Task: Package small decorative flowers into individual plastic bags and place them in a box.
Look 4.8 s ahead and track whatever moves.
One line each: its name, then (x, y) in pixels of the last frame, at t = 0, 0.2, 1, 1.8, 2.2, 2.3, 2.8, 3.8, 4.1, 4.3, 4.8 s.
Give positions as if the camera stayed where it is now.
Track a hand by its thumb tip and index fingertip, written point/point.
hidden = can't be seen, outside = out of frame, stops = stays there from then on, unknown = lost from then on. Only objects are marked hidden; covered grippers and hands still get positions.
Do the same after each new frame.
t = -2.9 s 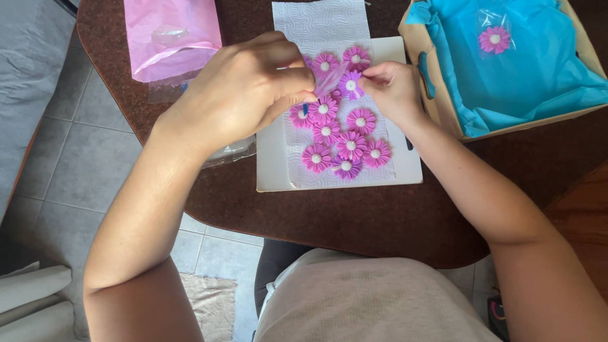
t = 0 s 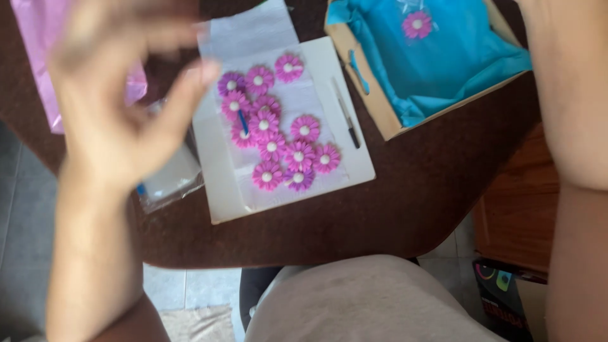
purple decorative flower: hidden (424, 17) hidden (385, 43) stops
small clear plastic bag: hidden (423, 6) hidden (382, 21) stops
small clear plastic bag: hidden hidden hidden (150, 154) (154, 158) (154, 162) (141, 144) (301, 98) (303, 103) (303, 92) (297, 95)
left hand: (217, 57)/(199, 43) (238, 129)/(232, 110) (126, 189)/(131, 187) (168, 199)/(138, 179) (164, 184)/(137, 160) (165, 180)/(156, 165) (154, 135)/(148, 136) (260, 97)/(265, 94) (269, 103)/(259, 100) (264, 100)/(266, 96) (256, 97)/(257, 95)

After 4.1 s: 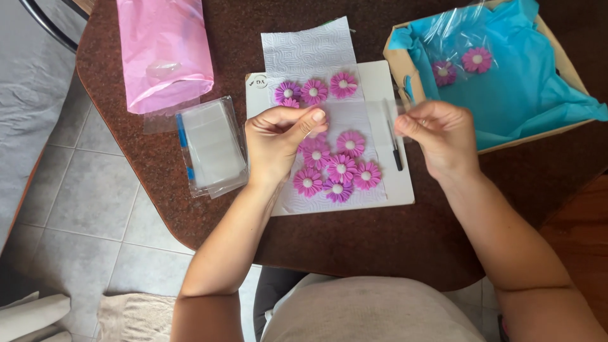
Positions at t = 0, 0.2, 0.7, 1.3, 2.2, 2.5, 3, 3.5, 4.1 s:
small clear plastic bag: (361, 119) (363, 108) (358, 110) (328, 132) (333, 146) (333, 147) (335, 155) (318, 161) (323, 155)
clear pen with black cap: (392, 136) (392, 136) (392, 136) (389, 130) (472, 80) (430, 75) (366, 107) (335, 129) (338, 126)
left hand: (325, 114)/(316, 110) (321, 111)/(323, 107) (316, 107)/(316, 105) (309, 111)/(300, 103) (329, 131)/(322, 121) (331, 133)/(323, 124) (337, 143)/(332, 131) (321, 130)/(318, 120) (325, 136)/(317, 122)
right hand: (398, 117)/(404, 115) (407, 109)/(407, 101) (396, 124)/(400, 116) (383, 160)/(391, 157) (543, 71)/(517, 62) (498, 39)/(497, 27) (387, 85)/(395, 70) (361, 99)/(353, 96) (360, 94)/(354, 93)

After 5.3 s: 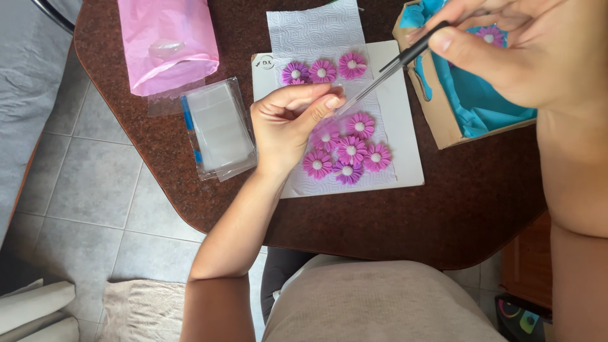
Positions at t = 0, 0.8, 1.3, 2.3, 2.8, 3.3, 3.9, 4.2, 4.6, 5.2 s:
pink decorative flower: (352, 65) (352, 65) (352, 65) (352, 65) (352, 65) (355, 65) (356, 64) (365, 70) (400, 3) (359, 60)
small clear plastic bag: (334, 122) (333, 128) (330, 100) (342, 123) (359, 129) (341, 128) (333, 93) (328, 100) (338, 102) (350, 107)
clear pen with black cap: (385, 74) (339, 119) hidden hidden hidden (399, 101) stops
left hand: (335, 104)/(327, 87) (327, 100)/(327, 92) (325, 90)/(316, 80) (361, 119)/(347, 85) (363, 119)/(341, 119) (342, 116)/(330, 112) (316, 106)/(320, 102) (315, 92)/(317, 103) (335, 93)/(327, 107) (345, 105)/(338, 116)
right hand: (436, 36)/(440, 25) (354, 92)/(352, 83) unknown

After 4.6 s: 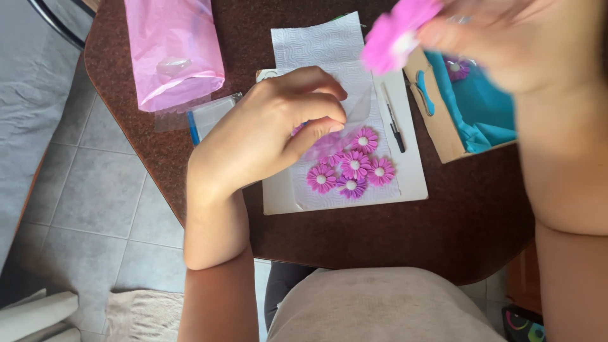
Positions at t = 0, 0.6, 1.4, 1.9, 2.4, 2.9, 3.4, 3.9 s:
pink decorative flower: (399, 36) (359, 86) (366, 120) (371, 129) (330, 136) (348, 167) (374, 126) (373, 115)
small clear plastic bag: (340, 128) (351, 134) (362, 163) (363, 160) (332, 124) (343, 134) (378, 88) (369, 90)
left hand: (337, 120)/(329, 133) (346, 133)/(340, 143) (352, 140)/(348, 144) (360, 118)/(344, 120) (355, 89)/(338, 95) (350, 82)/(338, 87) (364, 102)/(362, 49) (371, 97)/(379, 90)
right hand: (407, 51)/(405, 23) (368, 91)/(384, 61) (369, 103)/(355, 102) (377, 103)/(360, 109) unknown

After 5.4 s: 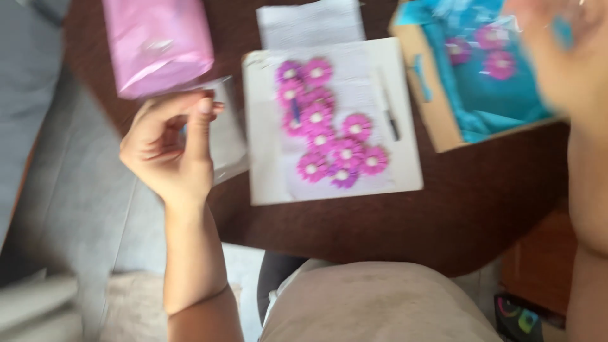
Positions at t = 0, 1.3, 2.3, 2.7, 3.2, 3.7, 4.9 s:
small clear plastic bag: hidden (324, 153) (342, 126) (385, 65) (435, 5) (391, 24) (374, 46)
left hand: (209, 100)/(208, 101) (324, 130)/(314, 104) (242, 98)/(203, 67) (378, 56)/(376, 47) (367, 38)/(371, 40) (352, 22)/(343, 23) (368, 48)/(364, 40)

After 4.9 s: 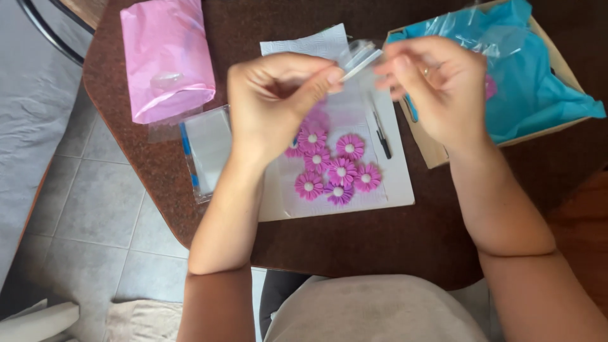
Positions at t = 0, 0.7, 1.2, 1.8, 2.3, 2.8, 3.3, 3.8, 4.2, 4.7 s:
clear pen with black cap: (379, 128) (469, 35) (473, 55) (447, 72) (386, 92) (386, 93) (386, 116) (390, 48) (365, 113) hidden
small clear plastic bag: (350, 76) (335, 84) (358, 100) (369, 118) (364, 116) (363, 115) (358, 129) (310, 114) (304, 168) (317, 181)
left hand: (341, 78)/(337, 71) (324, 79)/(320, 75) (343, 102)/(338, 96) (358, 111)/(355, 100) (362, 103)/(359, 94) (364, 101)/(358, 94) (360, 98)/(356, 93) (308, 100)/(301, 94) (302, 143)/(293, 136) (316, 167)/(307, 159)
right hand: (390, 75)/(386, 70) (492, 44)/(497, 34) (509, 45)/(489, 44) (455, 51)/(526, 13) (406, 79)/(441, 50) (401, 75)/(428, 57) (394, 83)/(407, 61) (419, 73)/(418, 88) (372, 127)/(369, 127) (337, 182)/(347, 161)

